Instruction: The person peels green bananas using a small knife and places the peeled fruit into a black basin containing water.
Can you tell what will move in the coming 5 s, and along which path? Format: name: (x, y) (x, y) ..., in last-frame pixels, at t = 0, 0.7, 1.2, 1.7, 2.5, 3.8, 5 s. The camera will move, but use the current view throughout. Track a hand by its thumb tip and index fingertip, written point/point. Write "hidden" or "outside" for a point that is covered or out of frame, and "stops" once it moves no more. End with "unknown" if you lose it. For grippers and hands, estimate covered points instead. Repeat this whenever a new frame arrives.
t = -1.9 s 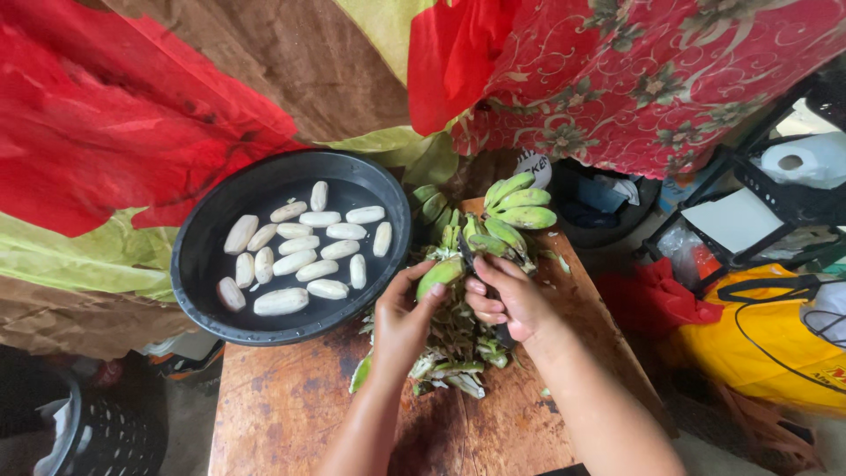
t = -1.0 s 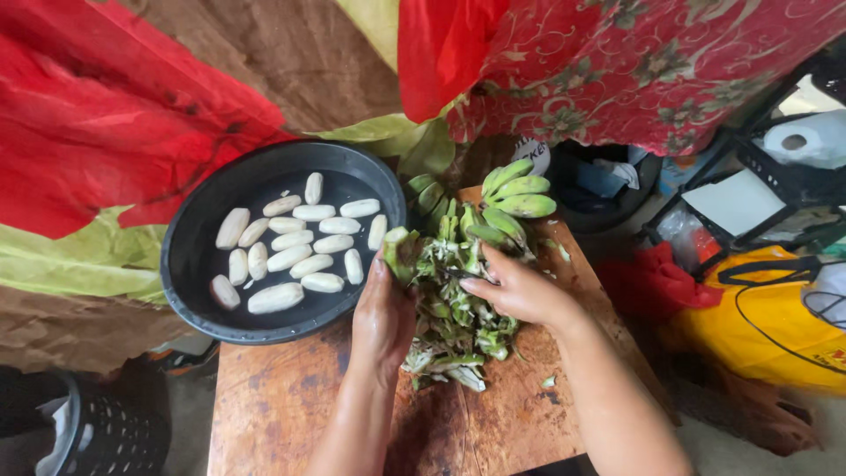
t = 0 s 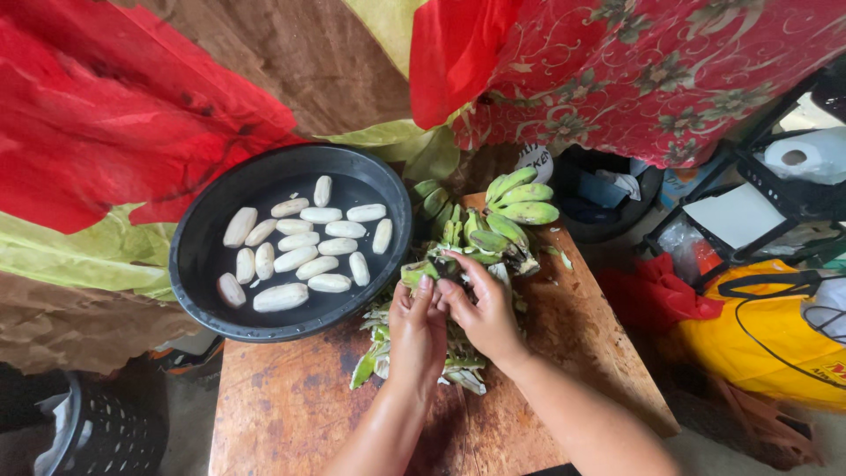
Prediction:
small green banana: (420, 272) (413, 261) (408, 258) (414, 259) (425, 263) (409, 262) (431, 273)
small black-handled knife: (452, 274) (449, 290) (451, 291) (454, 294) (462, 292) (446, 281) (481, 298)
left hand: (424, 278)/(426, 266) (409, 272)/(412, 249) (412, 271)/(398, 241) (418, 272)/(408, 241) (434, 280)/(418, 249) (422, 278)/(403, 242) (434, 291)/(422, 251)
right hand: (443, 287)/(442, 256) (440, 307)/(429, 262) (439, 299)/(428, 265) (445, 299)/(431, 265) (450, 289)/(437, 260) (436, 291)/(427, 258) (469, 273)/(449, 253)

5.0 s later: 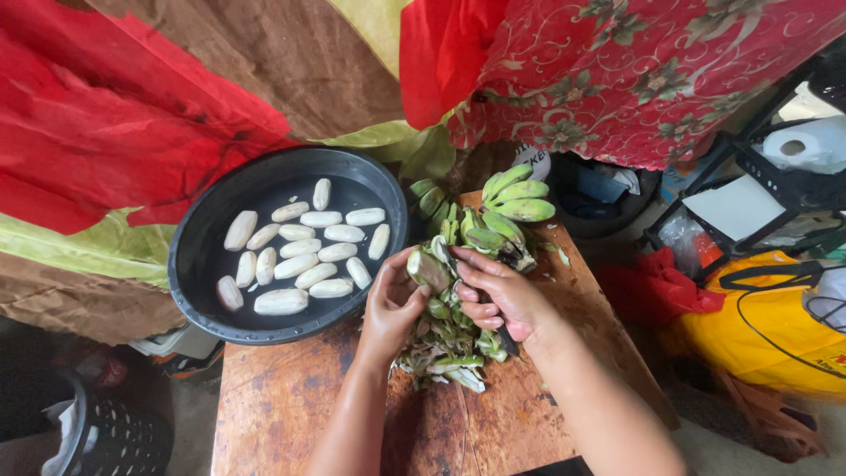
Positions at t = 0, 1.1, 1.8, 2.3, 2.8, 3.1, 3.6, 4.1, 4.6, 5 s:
small green banana: (427, 270) (427, 262) (403, 257) (409, 260) (413, 262) (412, 260) (422, 265) (426, 267) (430, 270) (421, 277)
small black-handled knife: (477, 294) (472, 286) (443, 282) (463, 291) (464, 290) (475, 297) stops
left hand: (430, 288)/(418, 248) (435, 282)/(414, 243) (405, 271)/(393, 244) (409, 275)/(396, 240) (416, 276)/(402, 240) (410, 272)/(396, 235) (419, 278)/(410, 247) (421, 276)/(420, 248) (424, 276)/(424, 248) (415, 279)/(416, 254)
right hand: (465, 269)/(445, 250) (454, 276)/(445, 264) (434, 296)/(434, 250) (453, 281)/(438, 259) (447, 281)/(436, 261) (457, 283)/(440, 261) (452, 282)/(440, 260) (451, 283)/(440, 255) (461, 276)/(445, 258) (453, 287)/(438, 253)

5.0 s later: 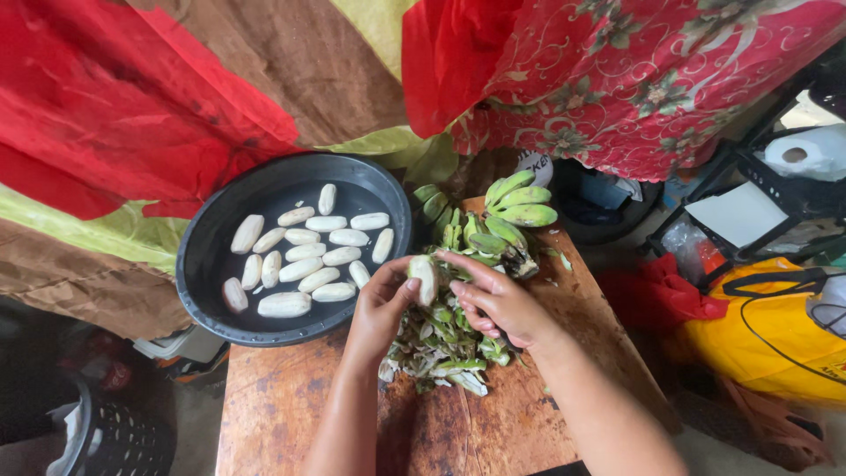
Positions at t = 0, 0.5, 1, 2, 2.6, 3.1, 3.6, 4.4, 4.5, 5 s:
small green banana: (423, 279) (426, 278) (427, 277) (424, 271) (417, 267) (413, 265) stops
left hand: (416, 281)/(417, 256) (422, 285)/(422, 265) (422, 283)/(417, 264) (419, 280)/(411, 261) (404, 273)/(408, 258) (406, 275)/(399, 257) (400, 272)/(402, 255) (396, 275)/(396, 255) (398, 276)/(397, 258) (407, 272)/(406, 254)
right hand: (454, 290)/(439, 255) (462, 281)/(444, 261) (450, 289)/(436, 262) (449, 283)/(438, 261) (460, 284)/(443, 262) (450, 285)/(436, 263) (458, 288)/(438, 266) (444, 293)/(430, 270) (444, 290)/(432, 272) (449, 294)/(437, 274)

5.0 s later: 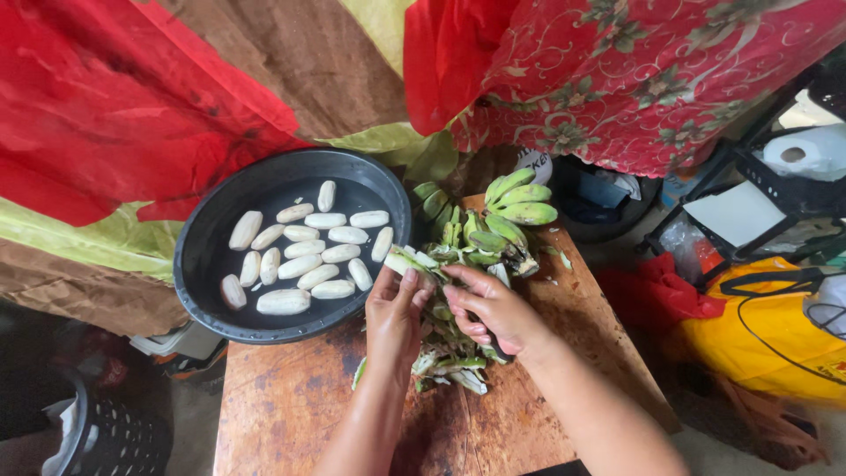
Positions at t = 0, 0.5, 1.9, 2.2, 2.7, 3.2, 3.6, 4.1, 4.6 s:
small green banana: (410, 267) (414, 265) (431, 274) (433, 273) (432, 272) (434, 274) (433, 274) (435, 275) (422, 269)
small black-handled knife: (465, 303) (460, 293) (469, 291) (471, 291) (480, 307) (471, 292) (479, 306) (486, 307) (460, 288)
left hand: (409, 270)/(407, 251) (422, 274)/(414, 247) (440, 287)/(431, 255) (442, 288)/(433, 255) (438, 287)/(433, 256) (439, 291)/(431, 252) (439, 288)/(432, 257) (438, 290)/(433, 257) (425, 279)/(422, 256)
right hand: (451, 292)/(438, 272) (443, 289)/(431, 265) (451, 299)/(458, 238) (451, 294)/(438, 257) (461, 287)/(444, 257) (454, 291)/(438, 261) (454, 292)/(437, 257) (463, 285)/(445, 265) (447, 297)/(435, 260)

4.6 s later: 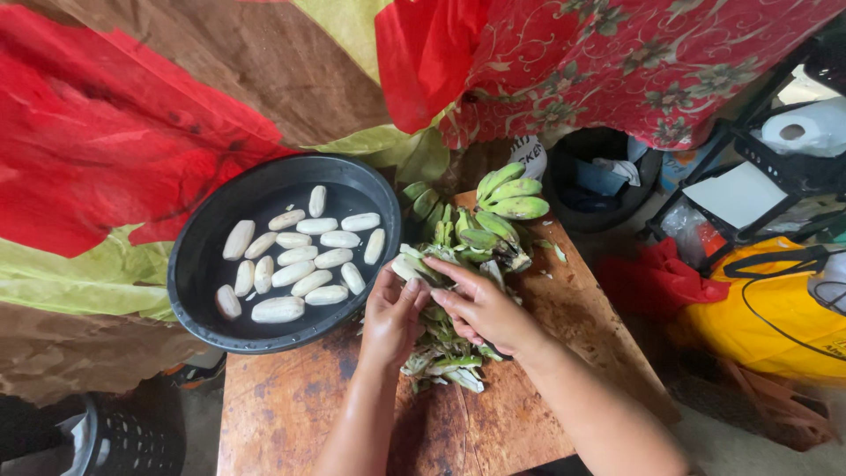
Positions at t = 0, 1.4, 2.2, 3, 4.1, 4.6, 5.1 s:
small black-handled knife: (449, 288) (478, 292) (432, 284) (455, 290) (434, 282) (440, 280) (455, 286)
left hand: (414, 281)/(412, 257) (416, 282)/(415, 257) (396, 276)/(391, 264) (410, 279)/(402, 257) (386, 270)/(399, 258) (393, 269)/(401, 256) (401, 270)/(406, 253)
right hand: (436, 298)/(424, 261) (458, 271)/(446, 251) (421, 295)/(415, 253) (442, 288)/(427, 263) (430, 293)/(421, 257) (430, 294)/(423, 253) (441, 288)/(429, 255)

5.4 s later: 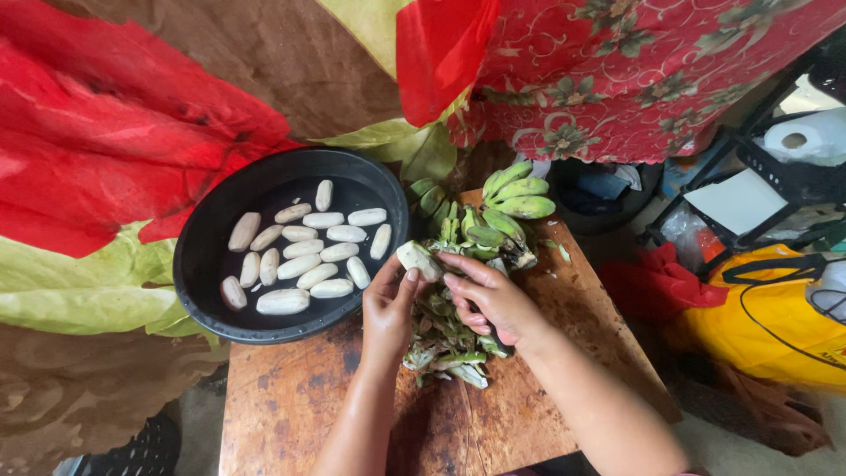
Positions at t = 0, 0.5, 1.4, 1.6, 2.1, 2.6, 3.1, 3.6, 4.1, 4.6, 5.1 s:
small black-handled knife: (472, 301) (487, 297) (478, 302) (486, 293) (445, 290) (448, 285) (442, 284) (446, 290) (450, 282) (452, 279) (445, 287)
left hand: (413, 273)/(416, 252) (405, 277)/(414, 256) (426, 285)/(425, 261) (413, 279)/(423, 256) (408, 275)/(414, 251) (404, 272)/(410, 249) (396, 273)/(391, 252) (395, 275)/(394, 257) (402, 278)/(400, 262) (395, 272)/(404, 248) (411, 277)/(421, 254)
right hand: (451, 282)/(438, 256) (466, 278)/(448, 256) (456, 280)/(438, 256) (469, 269)/(455, 247) (440, 305)/(433, 257) (443, 301)/(441, 255) (433, 300)/(429, 260) (436, 297)/(427, 261) (439, 289)/(431, 265) (444, 298)/(437, 254) (436, 302)/(431, 256)

